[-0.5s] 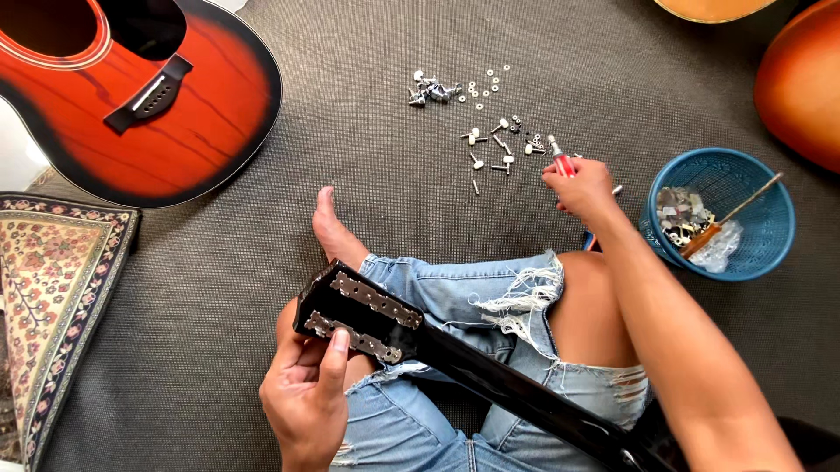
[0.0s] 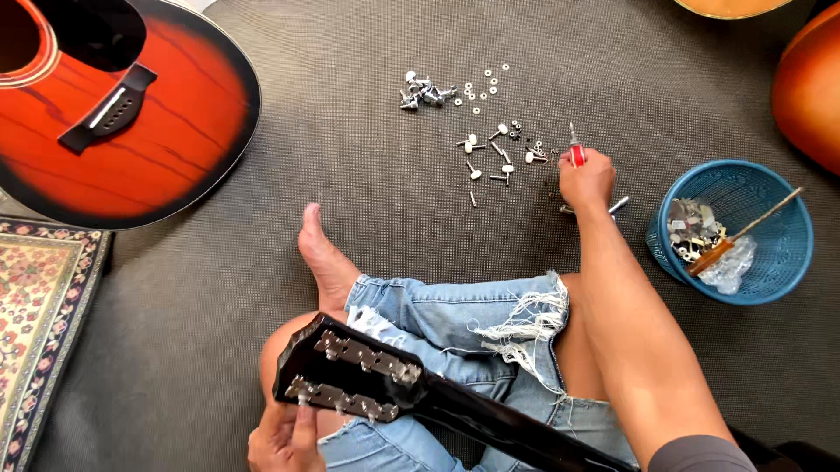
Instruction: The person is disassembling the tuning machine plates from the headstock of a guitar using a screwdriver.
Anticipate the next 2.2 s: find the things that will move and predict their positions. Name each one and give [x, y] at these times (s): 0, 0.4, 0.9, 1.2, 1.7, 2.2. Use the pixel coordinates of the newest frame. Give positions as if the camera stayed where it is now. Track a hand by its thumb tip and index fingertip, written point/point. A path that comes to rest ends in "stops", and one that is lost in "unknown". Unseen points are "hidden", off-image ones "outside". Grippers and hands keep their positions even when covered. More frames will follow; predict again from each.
red-handled screwdriver: [576, 151] [547, 153] [527, 151] [526, 316] outside outside
black guitar with metal tuner plates on its headstock: [459, 408] [460, 406] [462, 404] [447, 456] stops
right hand: [563, 163]/[562, 162] [544, 168]/[548, 168] [512, 162]/[515, 161] [492, 333]/[498, 332] outside outside

